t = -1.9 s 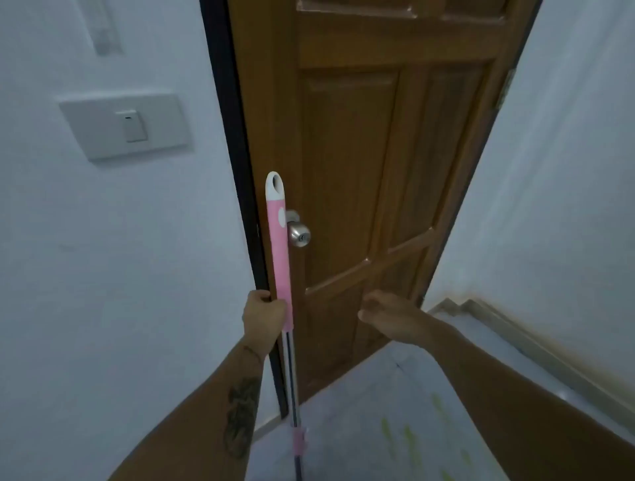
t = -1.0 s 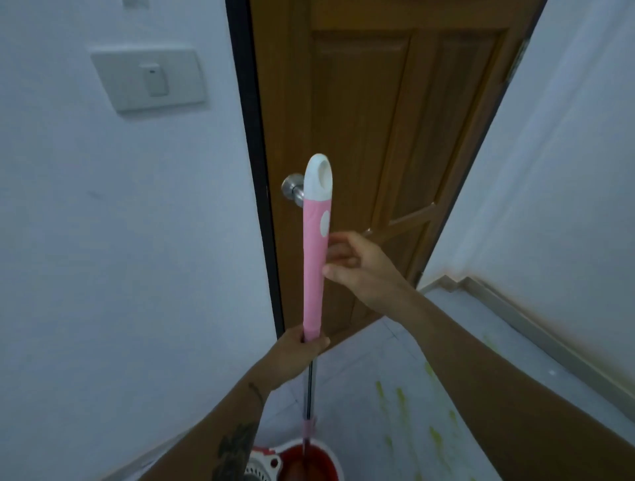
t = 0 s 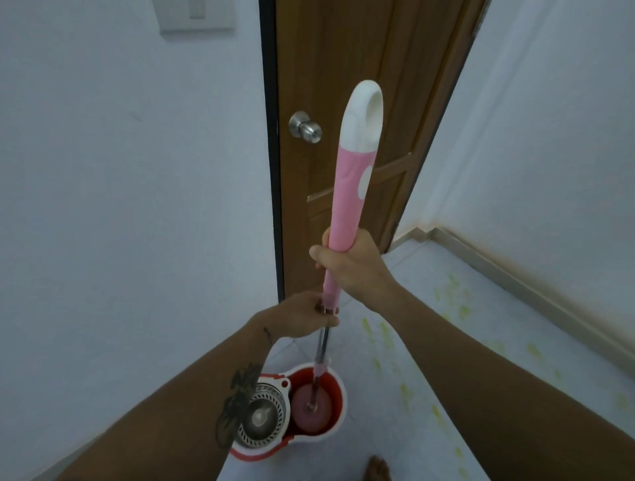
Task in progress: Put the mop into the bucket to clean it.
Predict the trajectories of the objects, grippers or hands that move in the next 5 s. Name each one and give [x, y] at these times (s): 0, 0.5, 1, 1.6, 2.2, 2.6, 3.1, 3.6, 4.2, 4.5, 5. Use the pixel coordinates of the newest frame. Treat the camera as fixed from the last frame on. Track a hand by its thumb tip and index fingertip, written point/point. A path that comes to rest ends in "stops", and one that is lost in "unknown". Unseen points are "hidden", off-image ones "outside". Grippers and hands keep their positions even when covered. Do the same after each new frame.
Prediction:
pink-handled spin mop: [326, 327] [337, 311] [333, 306] [319, 312] [325, 305] [334, 312] [331, 300] [336, 267] [315, 237] [294, 257] [274, 290]
left hand: [340, 317]/[339, 314] [337, 304]/[345, 297] [339, 308]/[336, 312] [325, 316]/[327, 315] [336, 310]/[337, 308] [341, 321]/[342, 320] [349, 310]/[343, 322] [349, 271]/[345, 288] [328, 238]/[322, 255] [306, 257]/[299, 277] [289, 292]/[284, 309]
right hand: [310, 251]/[321, 239] [328, 237]/[350, 216] [327, 247]/[340, 224] [310, 263]/[316, 249] [319, 253]/[320, 242] [329, 259]/[333, 247] [318, 233]/[323, 221] [325, 201]/[331, 189] [316, 136]/[325, 120] [296, 169]/[303, 152] [268, 232]/[268, 222]

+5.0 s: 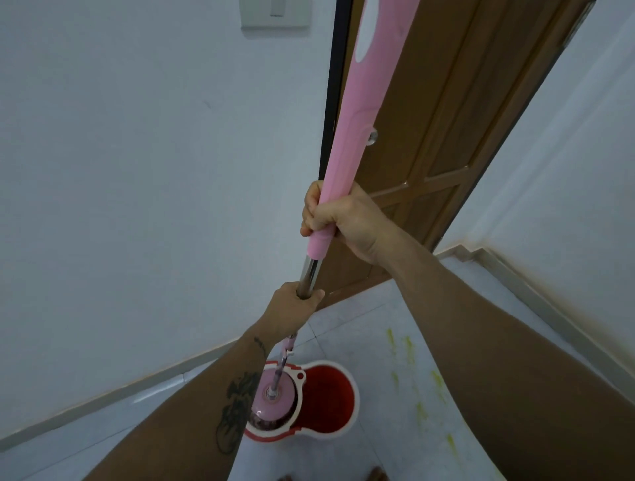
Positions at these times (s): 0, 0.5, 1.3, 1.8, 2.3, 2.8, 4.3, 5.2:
pink-handled spin mop: [307, 286] [286, 295] [266, 298] [266, 303] [266, 311] [263, 306] [266, 302] [272, 300]
left hand: [321, 290]/[313, 305] [303, 307]/[289, 311] [284, 309]/[282, 315] [278, 313]/[274, 311] [275, 327]/[279, 321] [278, 322]/[272, 314] [266, 320]/[275, 311] [268, 316]/[278, 308]
right hand: [311, 230]/[313, 220] [274, 241]/[276, 229] [246, 238]/[255, 216] [248, 238]/[259, 216] [262, 261]/[253, 237] [251, 248]/[249, 228] [300, 312]/[298, 300] [305, 342]/[300, 338]

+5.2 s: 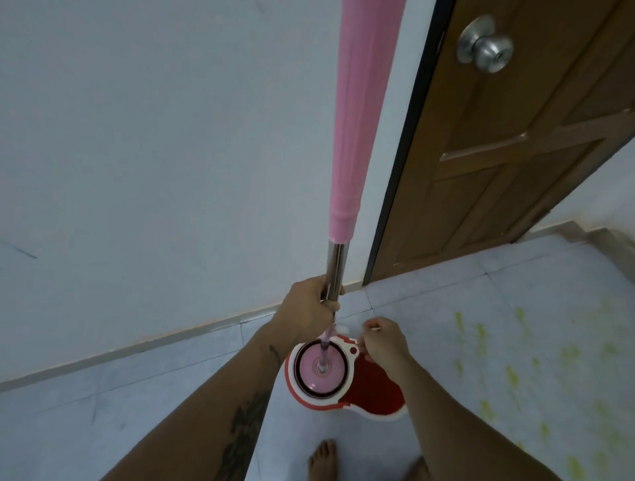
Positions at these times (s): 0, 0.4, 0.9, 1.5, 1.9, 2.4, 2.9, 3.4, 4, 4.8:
pink-handled spin mop: [332, 283] [339, 293] [322, 308] [323, 330] [322, 335] [321, 287] [317, 319] [323, 332] [334, 309] [326, 330]
left hand: [326, 302]/[340, 293] [335, 311]/[349, 303] [328, 325]/[334, 320] [320, 345]/[326, 342] [311, 361]/[322, 328] [348, 293]/[339, 305] [337, 325]/[331, 330] [327, 341]/[333, 343] [349, 307]/[351, 305] [304, 350]/[313, 329]
right hand: [367, 332]/[361, 326] [339, 179]/[331, 130] [294, 199]/[316, 213] [301, 285]/[312, 283] [302, 300]/[319, 297] [278, 151]/[295, 140] [287, 244]/[304, 249] [304, 298]/[318, 294] [315, 98]/[339, 95] [326, 278]/[339, 279]

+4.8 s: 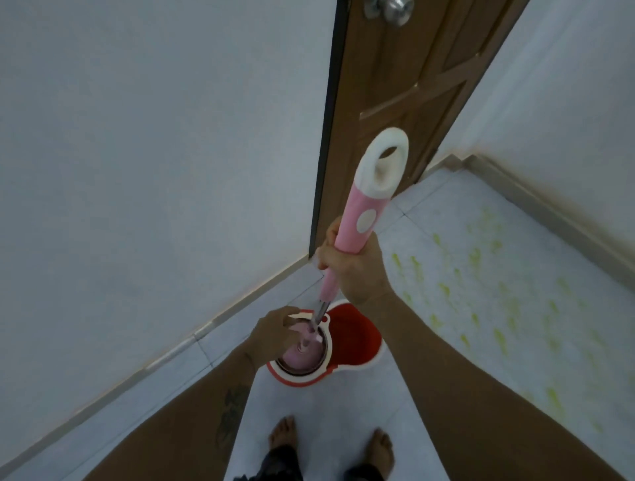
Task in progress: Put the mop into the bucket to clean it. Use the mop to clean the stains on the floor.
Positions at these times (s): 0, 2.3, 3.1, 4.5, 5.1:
pink-handled spin mop: [323, 307] [329, 279] [345, 278] outside outside
left hand: [301, 335]/[299, 313] [358, 291]/[347, 304] [364, 291]/[351, 304] outside outside/[603, 385]
right hand: [319, 256]/[331, 253] [339, 304]/[334, 306] [397, 310]/[394, 281] unknown

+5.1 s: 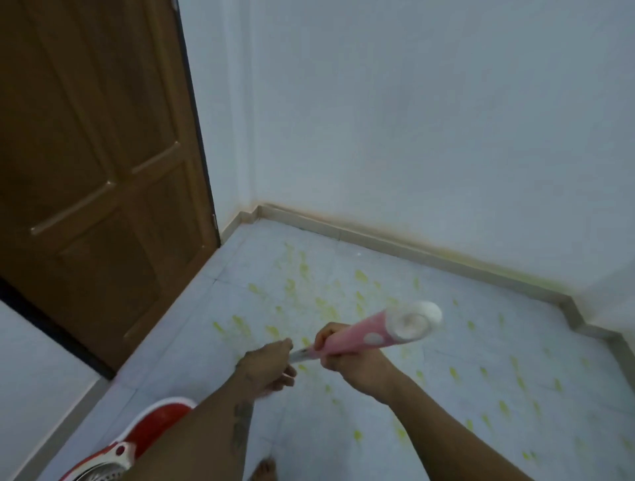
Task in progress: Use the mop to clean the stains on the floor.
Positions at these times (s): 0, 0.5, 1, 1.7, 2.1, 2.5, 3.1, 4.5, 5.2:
pink-handled spin mop: [300, 355] [292, 307] [272, 304] [260, 300] [267, 308] [357, 386] [354, 368] [385, 323] [293, 239]
left hand: [298, 353]/[289, 372] [299, 314]/[298, 313] [289, 312]/[288, 317] [275, 305]/[275, 310] [281, 305]/[280, 312] [365, 372]/[364, 379] [366, 362]/[365, 372] [400, 323]/[400, 328] [299, 245]/[302, 247]
right hand: [328, 365]/[321, 353] [317, 307]/[305, 297] [302, 313]/[302, 310] [286, 301]/[289, 310] [293, 300]/[300, 315] [406, 394]/[408, 402] [409, 382]/[410, 396] [428, 320]/[431, 334] [310, 237]/[311, 248]

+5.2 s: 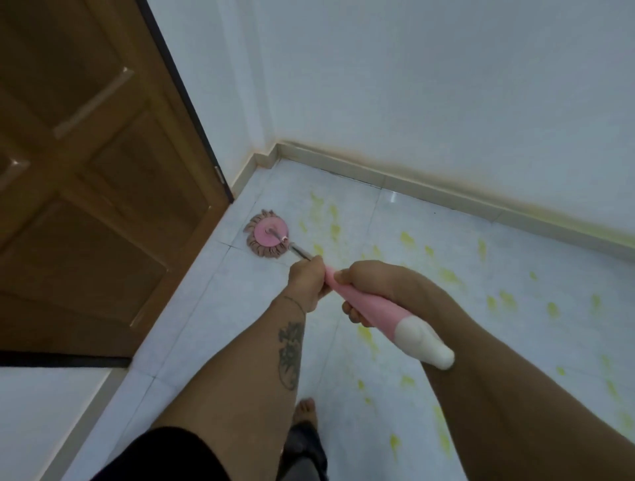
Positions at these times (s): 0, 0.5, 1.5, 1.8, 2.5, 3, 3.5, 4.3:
pink-handled spin mop: [310, 262] [363, 295] [354, 213] [342, 191] [449, 312] [376, 210] [389, 247] outside
left hand: [322, 260]/[326, 262] [383, 296]/[385, 301] [368, 216]/[369, 221] [355, 195]/[359, 201] [488, 323]/[485, 330] [394, 216]/[390, 216] [410, 253]/[406, 254] outside
right hand: [339, 280]/[340, 295] [412, 321]/[416, 341] [381, 221]/[379, 244] [361, 196]/[361, 217] [528, 353]/[523, 375] [413, 219]/[415, 234] [433, 265]/[435, 280] outside

